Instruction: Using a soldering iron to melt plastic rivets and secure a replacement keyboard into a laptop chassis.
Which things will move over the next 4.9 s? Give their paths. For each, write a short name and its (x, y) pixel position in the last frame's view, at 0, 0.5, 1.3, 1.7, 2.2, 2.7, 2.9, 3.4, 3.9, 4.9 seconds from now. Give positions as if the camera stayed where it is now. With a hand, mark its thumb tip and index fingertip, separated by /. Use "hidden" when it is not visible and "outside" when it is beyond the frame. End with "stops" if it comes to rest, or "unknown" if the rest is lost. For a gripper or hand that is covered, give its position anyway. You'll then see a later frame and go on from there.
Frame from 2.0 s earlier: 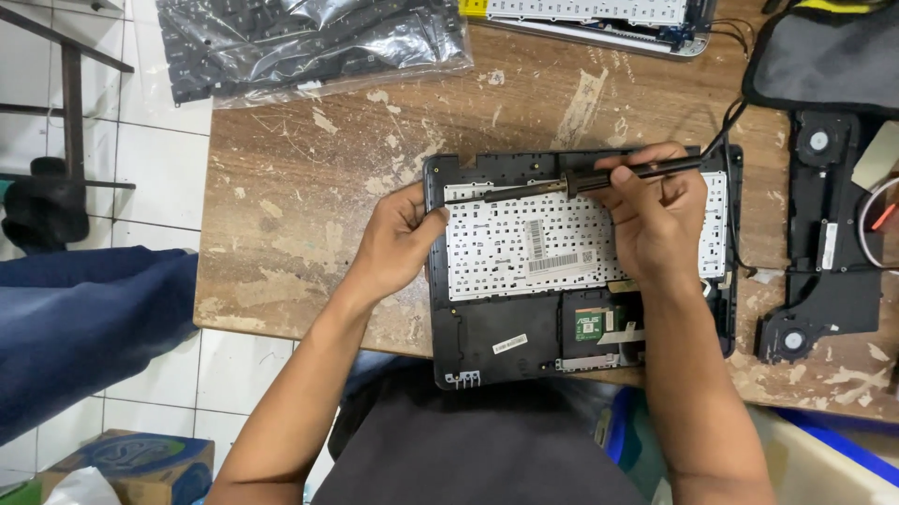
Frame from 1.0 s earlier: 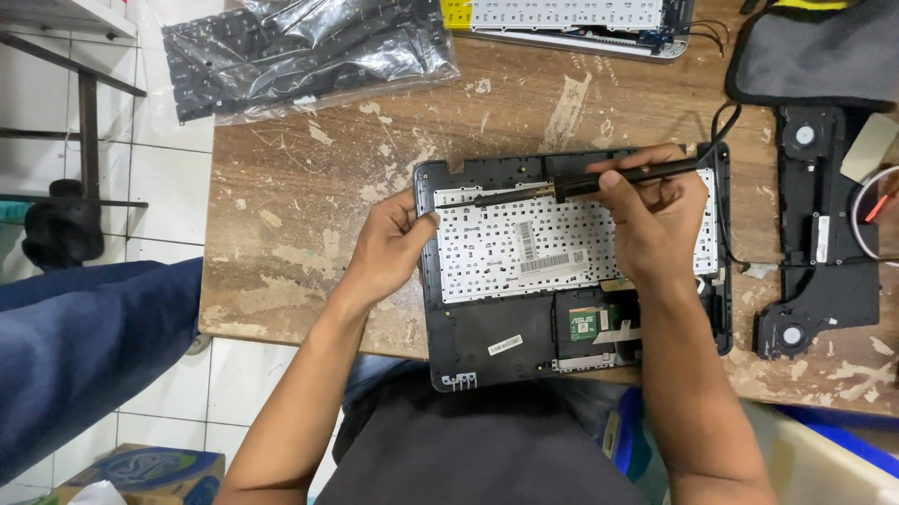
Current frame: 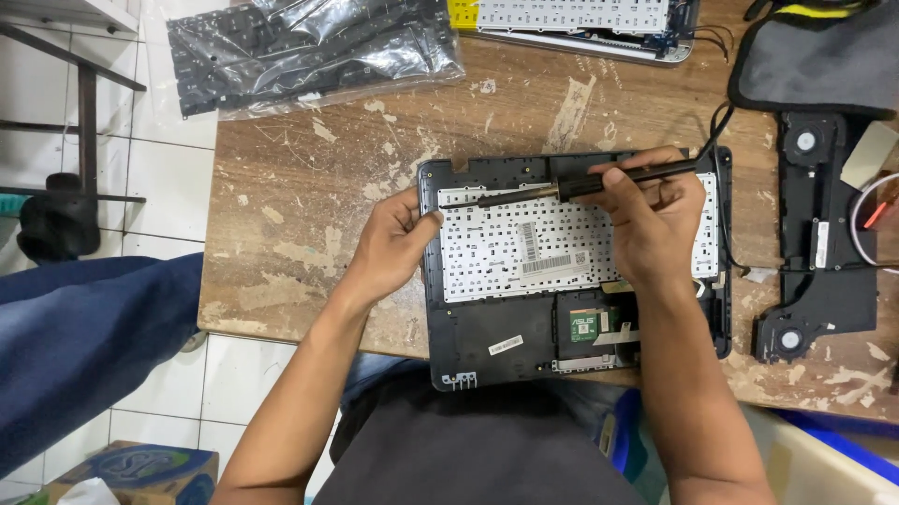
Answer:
black soldering iron: (570, 188) (570, 184) (566, 168) (579, 167) (600, 166) (621, 168) (632, 165) (501, 220) (445, 238) (603, 168)
black laptop chassis with white keyboard backplate: (573, 265) (574, 266) (574, 267) (575, 267) (574, 268) (587, 254) stops
left hand: (432, 217)/(441, 224) (433, 221)/(443, 227) (440, 226)/(443, 237) (438, 225)/(442, 239) (441, 215)/(422, 242) (451, 215)/(444, 198) (466, 261)/(431, 202) (304, 274)/(305, 263) (314, 282)/(309, 269) (430, 184)/(436, 151)
right hand: (612, 171)/(624, 165) (615, 162)/(629, 165) (611, 136)/(630, 148) (630, 133)/(644, 147) (653, 133)/(668, 159) (678, 136)/(691, 165) (685, 136)/(697, 159) (536, 195)/(547, 205) (477, 218)/(490, 218) (650, 134)/(656, 175)

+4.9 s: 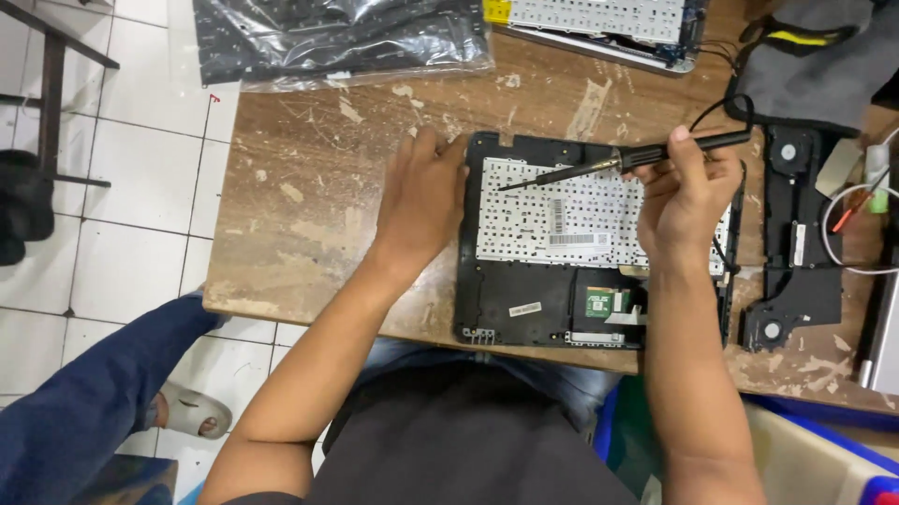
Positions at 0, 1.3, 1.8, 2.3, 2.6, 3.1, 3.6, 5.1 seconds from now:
black soldering iron: (628, 160) (625, 162) (614, 161) (611, 160) (611, 161) (611, 163) (610, 162) (613, 178)
left hand: (460, 168)/(467, 137) (482, 199)/(475, 145) (476, 200)/(476, 175) stops
right hand: (675, 129)/(677, 168) (674, 133)/(670, 150) (666, 135)/(663, 152) (660, 132)/(659, 149) (658, 132)/(657, 149) (653, 134)/(657, 150) (652, 135)/(657, 151) (659, 164)/(680, 167)

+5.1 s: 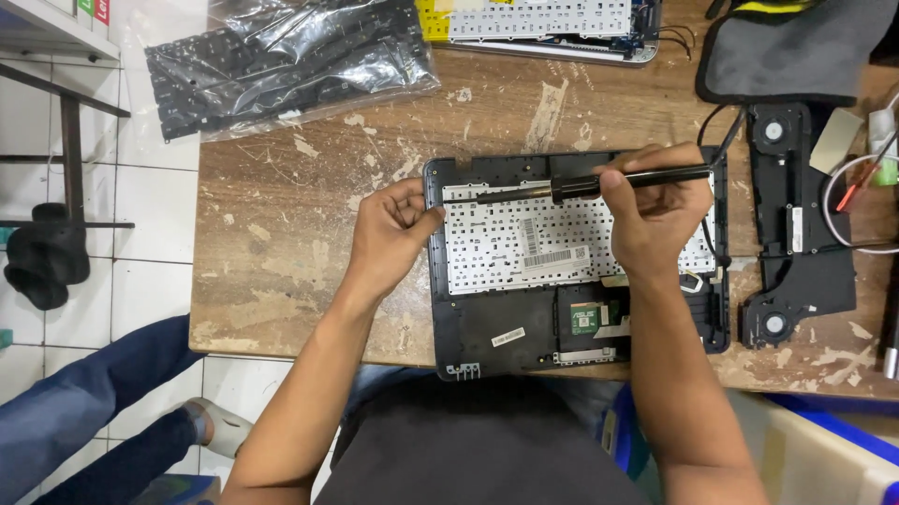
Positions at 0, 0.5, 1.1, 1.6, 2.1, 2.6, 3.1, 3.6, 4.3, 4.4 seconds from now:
black soldering iron: (565, 188) (563, 198) (564, 201) (567, 202) (623, 183) (623, 195) stops
left hand: (435, 218)/(438, 196) (427, 209)/(433, 196) (431, 207)/(437, 195) (438, 199)/(427, 222) (441, 205)/(429, 222) (432, 205)/(423, 226) (430, 209)/(405, 229) (430, 211)/(404, 230) (436, 208)/(442, 217) (438, 209)/(447, 183)
right hand: (607, 169)/(632, 170) (599, 192)/(631, 186) (596, 204)/(633, 200) (608, 207)/(641, 198) (681, 166)/(711, 168) (680, 170)/(706, 169) stops

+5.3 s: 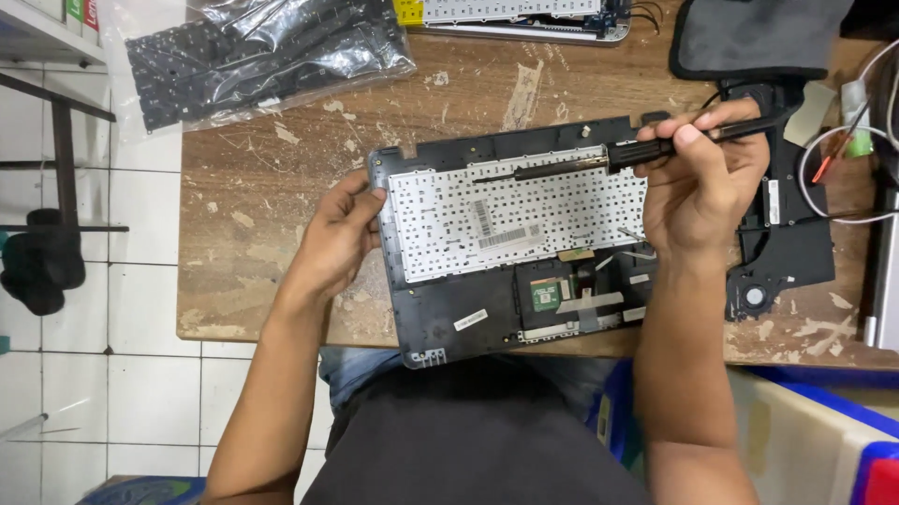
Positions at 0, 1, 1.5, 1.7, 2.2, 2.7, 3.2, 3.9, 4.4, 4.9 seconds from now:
black soldering iron: (621, 156) (582, 160) (593, 145) (587, 144) (569, 155) (539, 164) (512, 171) (520, 172) (540, 164) (539, 177)
black laptop chassis with white keyboard backplate: (534, 236) (508, 236) (500, 242) (499, 241) (496, 248) stops
left hand: (383, 192)/(400, 177) (345, 202)/(357, 191) (344, 206)/(339, 235) (340, 194)/(321, 228) (268, 164)/(279, 190) (278, 197)/(289, 191) (292, 189)/(296, 183) (360, 85)/(373, 84) (311, 91)/(326, 99) (346, 104)/(341, 136)
right hand: (681, 128)/(700, 126) (628, 124)/(637, 116) (636, 143)/(633, 130) (616, 154)/(630, 136) (598, 147)/(605, 133) (566, 155)/(572, 144) (540, 156)/(540, 143) (552, 158)/(549, 150) (568, 146)/(567, 142) (570, 154)/(565, 143)

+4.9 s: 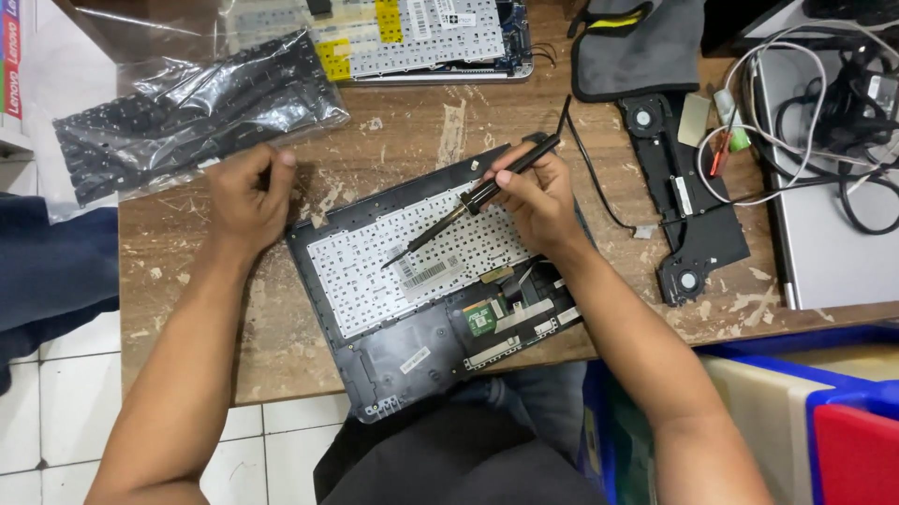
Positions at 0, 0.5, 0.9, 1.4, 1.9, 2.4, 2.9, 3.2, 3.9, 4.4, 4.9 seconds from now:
black soldering iron: (478, 198) (519, 176) (522, 152) (539, 144) (529, 139) (526, 148) (525, 150) (530, 148) (526, 150) (524, 146) (498, 142)
black laptop chassis with white keyboard backplate: (447, 274) (448, 268) (445, 251) (444, 253) (444, 256) (442, 256) (441, 251) (449, 258) (456, 274) stops
black keyboard in clear plastic bag: (198, 116) (198, 116) (198, 116) (198, 116) (198, 116) (198, 116) (198, 116) (198, 116) (198, 116) (202, 124) (233, 160)
left hand: (287, 156)/(286, 186) (364, 216)/(367, 196) (366, 170)/(366, 163) (418, 257)/(402, 202) (423, 258)/(406, 200) (421, 262)/(404, 200) (373, 181)/(365, 164) (371, 190)/(359, 184) (279, 135)/(235, 90) (223, 138)/(232, 164) (203, 103)/(170, 107)
right hand: (501, 173)/(495, 165) (541, 154)/(541, 148) (546, 127)/(546, 122) (563, 120)/(564, 116) (552, 114)/(553, 119) (550, 120)/(553, 125) (548, 123)/(551, 128) (553, 120)/(557, 126) (547, 122)/(549, 127) (544, 120)/(547, 128) (515, 123)/(521, 128)

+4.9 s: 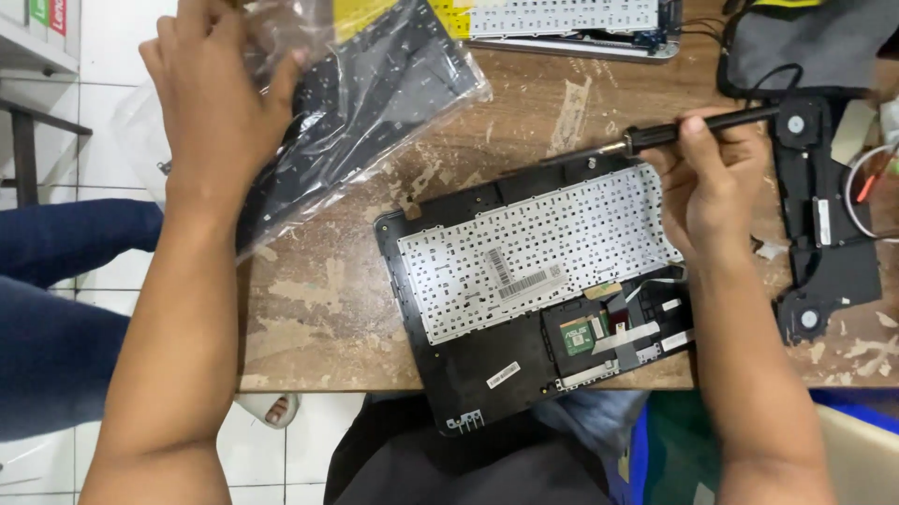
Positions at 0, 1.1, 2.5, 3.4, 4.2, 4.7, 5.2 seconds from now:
black soldering iron: (642, 140) (587, 111) stops
black keyboard in clear plastic bag: (320, 126) (309, 141) (288, 137) (285, 150) (304, 132) stops
tiny black plastic piece: hidden hidden hidden hidden (451, 154) (519, 202) (540, 212)
left hand: (299, 53)/(261, 55) (350, 125)/(299, 93) (313, 98)/(305, 94) (284, 98)/(289, 114) (373, 86)/(375, 81) (522, 224)/(518, 190) (528, 222)/(535, 205)
right hand: (682, 123)/(683, 129) (400, 150)/(390, 141) (327, 79)/(324, 76) (328, 69)/(324, 82) (474, 151)/(454, 147) (515, 203)/(518, 212) (552, 221)/(548, 228)

